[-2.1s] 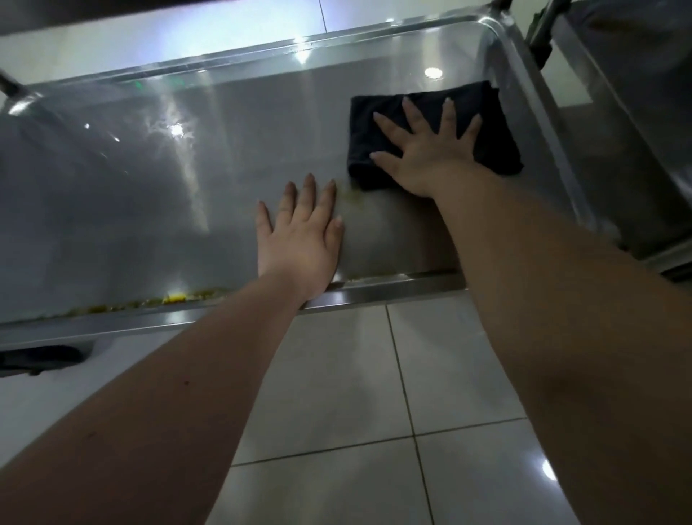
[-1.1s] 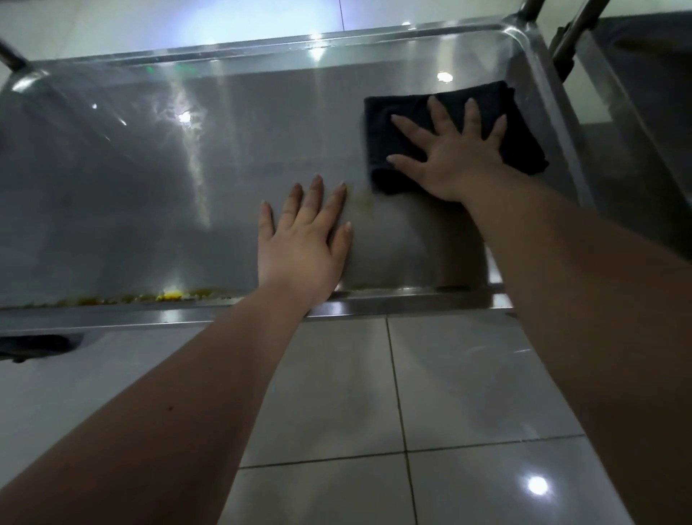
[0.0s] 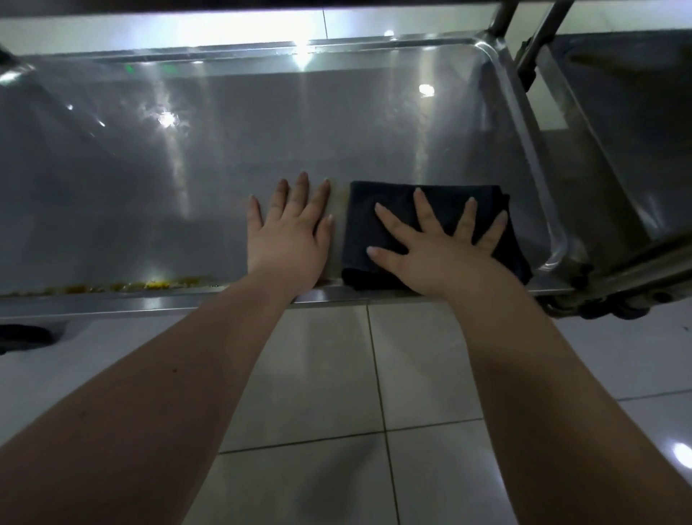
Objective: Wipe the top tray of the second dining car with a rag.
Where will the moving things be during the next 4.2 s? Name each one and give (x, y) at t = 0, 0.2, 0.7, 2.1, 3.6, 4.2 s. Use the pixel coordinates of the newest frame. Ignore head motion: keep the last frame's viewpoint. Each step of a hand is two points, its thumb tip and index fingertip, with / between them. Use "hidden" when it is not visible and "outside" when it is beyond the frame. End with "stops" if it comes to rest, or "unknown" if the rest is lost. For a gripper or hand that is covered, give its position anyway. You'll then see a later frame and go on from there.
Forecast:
dark folded rag: (430, 235) (427, 215) (435, 164) (352, 148) (335, 242) (240, 234)
left hand: (327, 212)/(321, 174) (327, 212)/(322, 174) (329, 211)/(321, 173) (260, 209)/(258, 172) (290, 183)/(294, 154) (294, 220)/(276, 176)
right hand: (369, 245)/(384, 199) (360, 225)/(376, 176) (374, 181)/(387, 140) (293, 165)/(309, 126) (364, 197)/(385, 154) (388, 225)/(419, 189)

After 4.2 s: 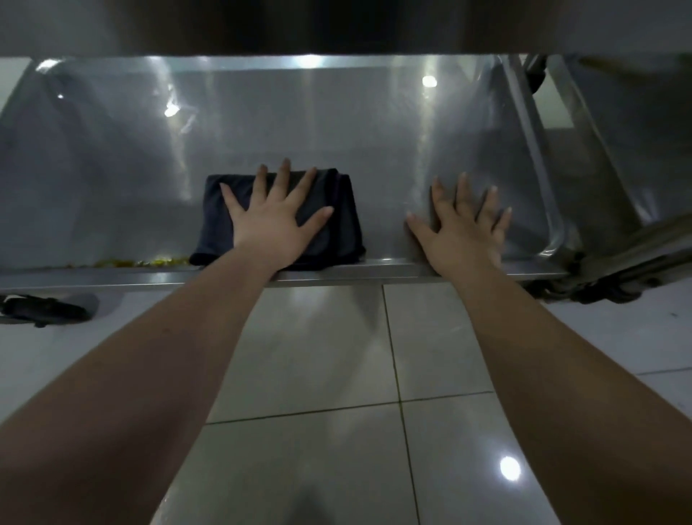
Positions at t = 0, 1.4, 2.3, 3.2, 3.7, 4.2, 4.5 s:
dark folded rag: (279, 218) (190, 211) (170, 219) (60, 231) (88, 238) (61, 241) (11, 232)
left hand: (328, 206)/(310, 167) (242, 210)/(214, 167) (232, 220)/(195, 176) (122, 234)/(95, 189) (145, 244)/(119, 194) (115, 244)/(92, 197) (64, 227)/(45, 186)
right hand: (411, 213)/(439, 181) (314, 217)/(338, 175) (233, 192)/(244, 160) (217, 216)/(233, 180) (218, 218)/(232, 180) (138, 213)/(150, 178) (139, 226)/(148, 190)

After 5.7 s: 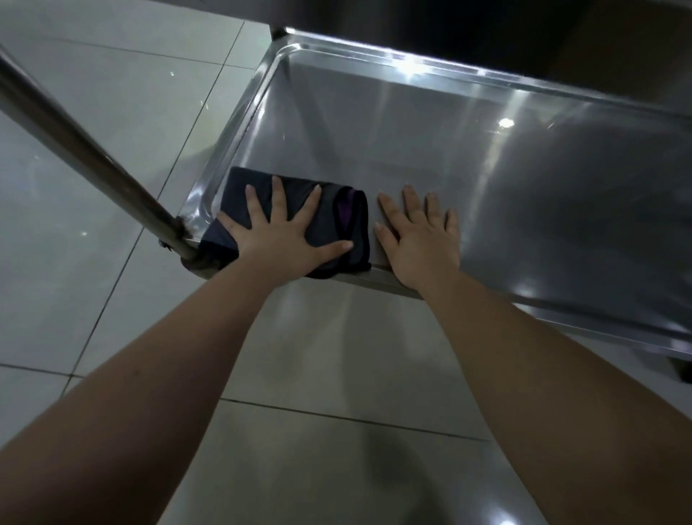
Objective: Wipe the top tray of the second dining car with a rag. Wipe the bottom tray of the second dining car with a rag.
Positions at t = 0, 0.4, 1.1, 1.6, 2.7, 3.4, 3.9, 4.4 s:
dark folded rag: (292, 224) (303, 220) (521, 252) (558, 259) outside hidden hidden hidden
left hand: (351, 243)/(316, 187) (370, 239)/(332, 183) (594, 286)/(549, 218) (629, 288)/(582, 220) (652, 259)/outside unknown
right hand: (380, 223)/(385, 190) (521, 255)/(521, 223) (601, 271)/(602, 237) (663, 277)/(671, 246) outside unknown

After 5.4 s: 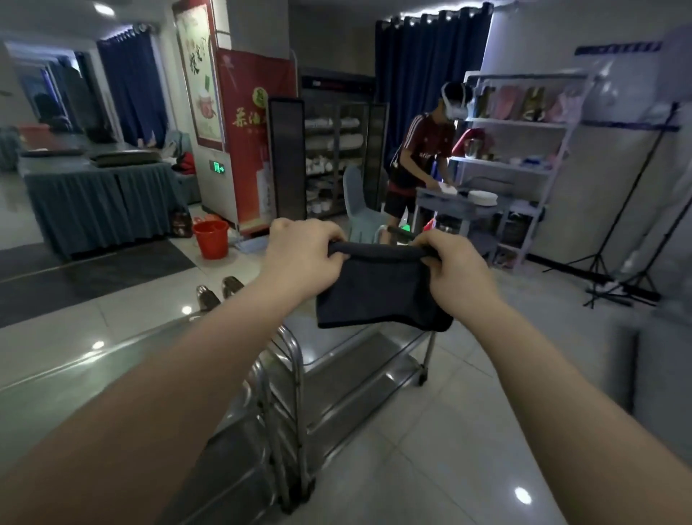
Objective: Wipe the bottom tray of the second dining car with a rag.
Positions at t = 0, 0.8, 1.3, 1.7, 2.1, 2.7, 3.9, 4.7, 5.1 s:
dark folded rag: (382, 286) (374, 311) (361, 307) (352, 325) (328, 334) (314, 338) (265, 298) (275, 300) (300, 325)
left hand: (346, 240)/(349, 240) (351, 310)/(354, 310) (344, 310)/(343, 305) (331, 330)/(328, 325) (337, 321)/(321, 321) (331, 328)/(310, 322) (283, 287)/(264, 286) (292, 289)/(274, 287) (319, 316)/(301, 313)
right hand: (429, 253)/(413, 249) (397, 300)/(389, 305) (380, 301)/(372, 302) (359, 313)/(353, 317) (340, 320)/(330, 316) (337, 308)/(329, 301) (318, 303)/(309, 299) stops

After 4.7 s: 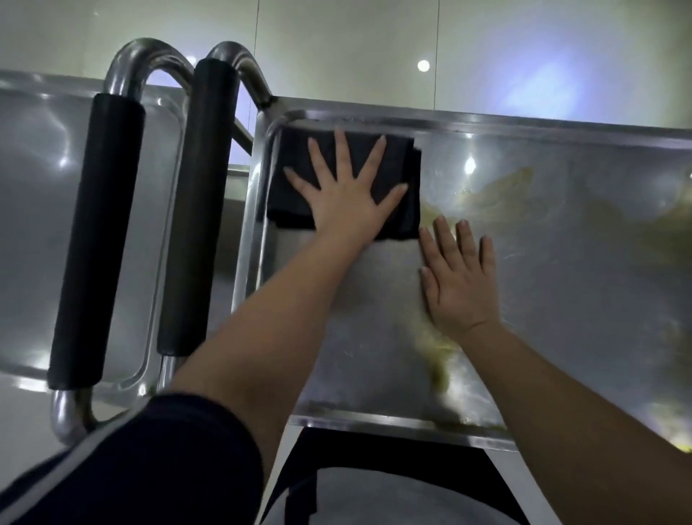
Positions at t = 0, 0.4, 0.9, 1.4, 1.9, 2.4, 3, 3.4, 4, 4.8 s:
dark folded rag: (345, 183) (322, 311) (338, 367) (411, 169) (403, 339) (408, 215) (402, 369) (471, 363) (476, 210) (492, 183)
left hand: (401, 183)/(375, 137) (378, 324)/(358, 273) (403, 383)/(380, 326) (470, 168)/(444, 126) (464, 353)/(445, 303) (468, 226)/(446, 178) (464, 383)/(439, 332) (545, 380)/(523, 326) (540, 223)/(520, 175) (547, 195)/(529, 152)
right hand: (425, 264)/(429, 228) (423, 264)/(425, 227) (501, 248)/(510, 210) (498, 247)/(506, 211) (496, 247)/(506, 210) (496, 248)/(505, 211) (574, 256)/(585, 219) stops

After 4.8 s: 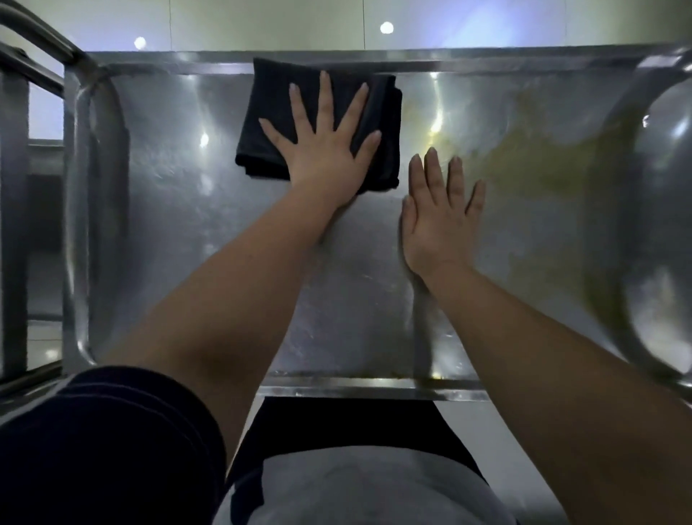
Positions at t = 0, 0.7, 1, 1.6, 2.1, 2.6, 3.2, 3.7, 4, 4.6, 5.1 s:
dark folded rag: (321, 124) (331, 323) (357, 332) (375, 329) (470, 334) (399, 331) (420, 235) (437, 228) (435, 231) (442, 322) (435, 110)
left hand: (376, 131)/(356, 86) (283, 264)/(272, 220) (297, 232)/(303, 191) (301, 232)/(306, 189) (298, 231)/(305, 191) (297, 230)/(304, 191) (330, 169)/(321, 121) (336, 165)/(320, 118) (329, 164)/(319, 119) stops
right hand: (411, 198)/(421, 159) (331, 255)/(346, 213) (325, 333)/(324, 289) (322, 322)/(350, 273) (422, 322)/(462, 273) (352, 331)/(379, 278) (372, 257)/(386, 204) (387, 261)/(399, 207) (389, 254)/(400, 205) (391, 349)/(404, 296) (385, 126)/(409, 74)

